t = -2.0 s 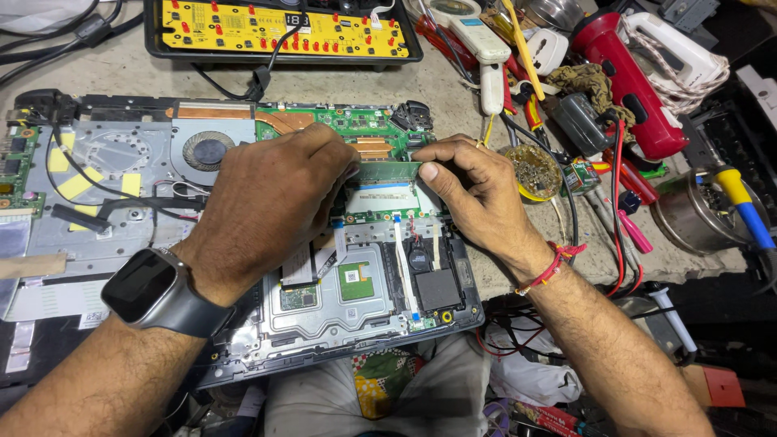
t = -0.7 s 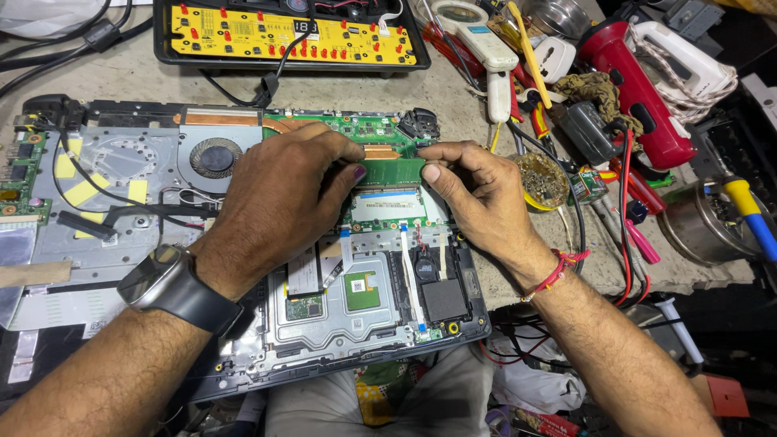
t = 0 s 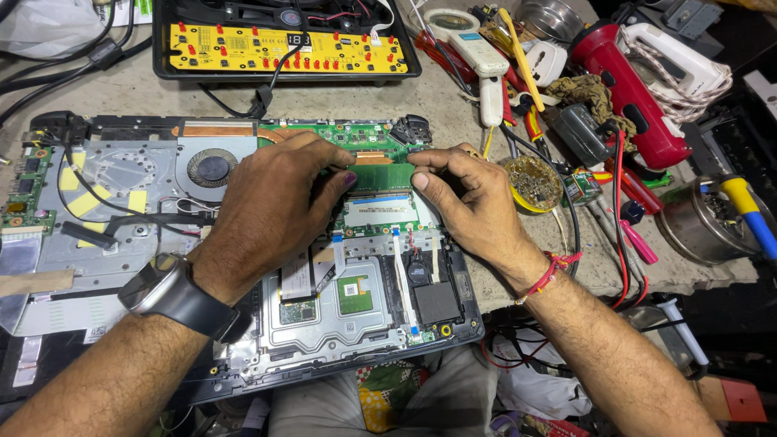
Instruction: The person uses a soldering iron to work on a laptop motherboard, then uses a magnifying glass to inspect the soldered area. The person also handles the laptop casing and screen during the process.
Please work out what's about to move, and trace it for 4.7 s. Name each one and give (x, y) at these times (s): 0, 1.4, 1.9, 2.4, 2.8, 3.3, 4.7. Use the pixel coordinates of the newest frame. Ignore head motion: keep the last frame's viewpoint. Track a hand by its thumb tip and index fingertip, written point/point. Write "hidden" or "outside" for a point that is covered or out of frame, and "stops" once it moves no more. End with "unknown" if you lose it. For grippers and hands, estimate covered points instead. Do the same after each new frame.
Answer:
white magnifying glass: (466, 35) (463, 26) (540, 155) (487, 256) (437, 280) (440, 244) (440, 243)
right hand: (416, 181)/(413, 162) (458, 43)/(490, 22) (524, 228)/(545, 168) (504, 295)/(495, 242) (489, 293)/(499, 254) (491, 258)/(495, 230) (493, 257)/(499, 226)

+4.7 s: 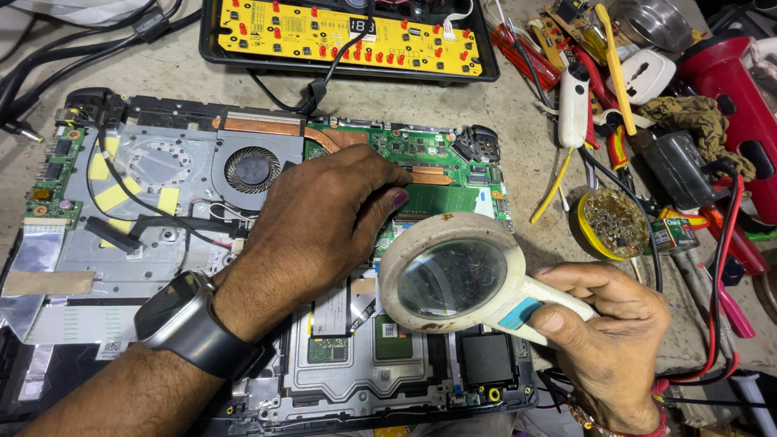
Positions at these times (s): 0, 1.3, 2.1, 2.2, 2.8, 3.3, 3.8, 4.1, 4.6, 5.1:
left hand: (404, 201)/(401, 185) (404, 199)/(405, 180) (399, 218)/(401, 188) (400, 218)/(401, 187) (402, 228)/(403, 187) (405, 240)/(400, 187) (405, 241)/(403, 189) (406, 240)/(404, 191) (405, 236)/(405, 195) (403, 234)/(404, 196)
right hand: (538, 311)/(550, 274) (544, 312)/(552, 281) (552, 321)/(555, 285) (551, 321)/(554, 285) (550, 319)/(554, 284) (551, 322)/(556, 289) stops

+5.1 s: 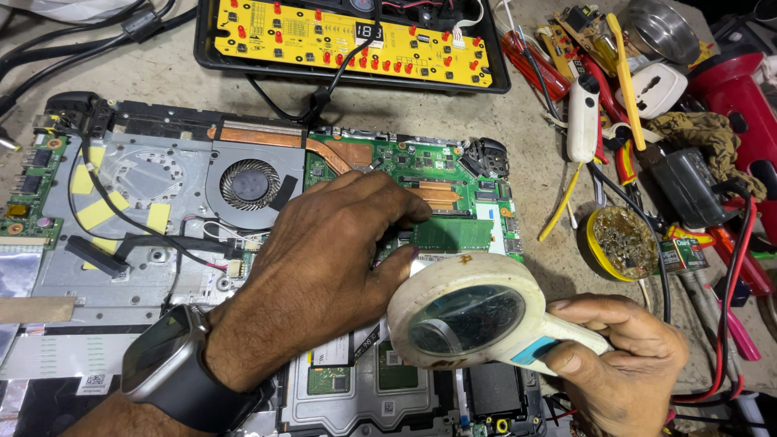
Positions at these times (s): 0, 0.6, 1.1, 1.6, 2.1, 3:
green RAM stick: (452, 234) (451, 233) (451, 233) (452, 234) (449, 233) (441, 216)
white magnifying glass: (492, 319) (490, 320) (488, 319) (486, 315) (639, 204) (605, 167)
left hand: (414, 255)/(415, 216) (413, 256)/(418, 213) (414, 257)/(420, 211) (414, 248)/(410, 228) (432, 280)/(402, 235) (425, 254)/(412, 242)
right hand: (561, 349)/(565, 316) (559, 351)/(563, 315) (556, 350)/(559, 311) (551, 346)/(556, 304) (687, 258)/(678, 249) (652, 283)/(709, 242)

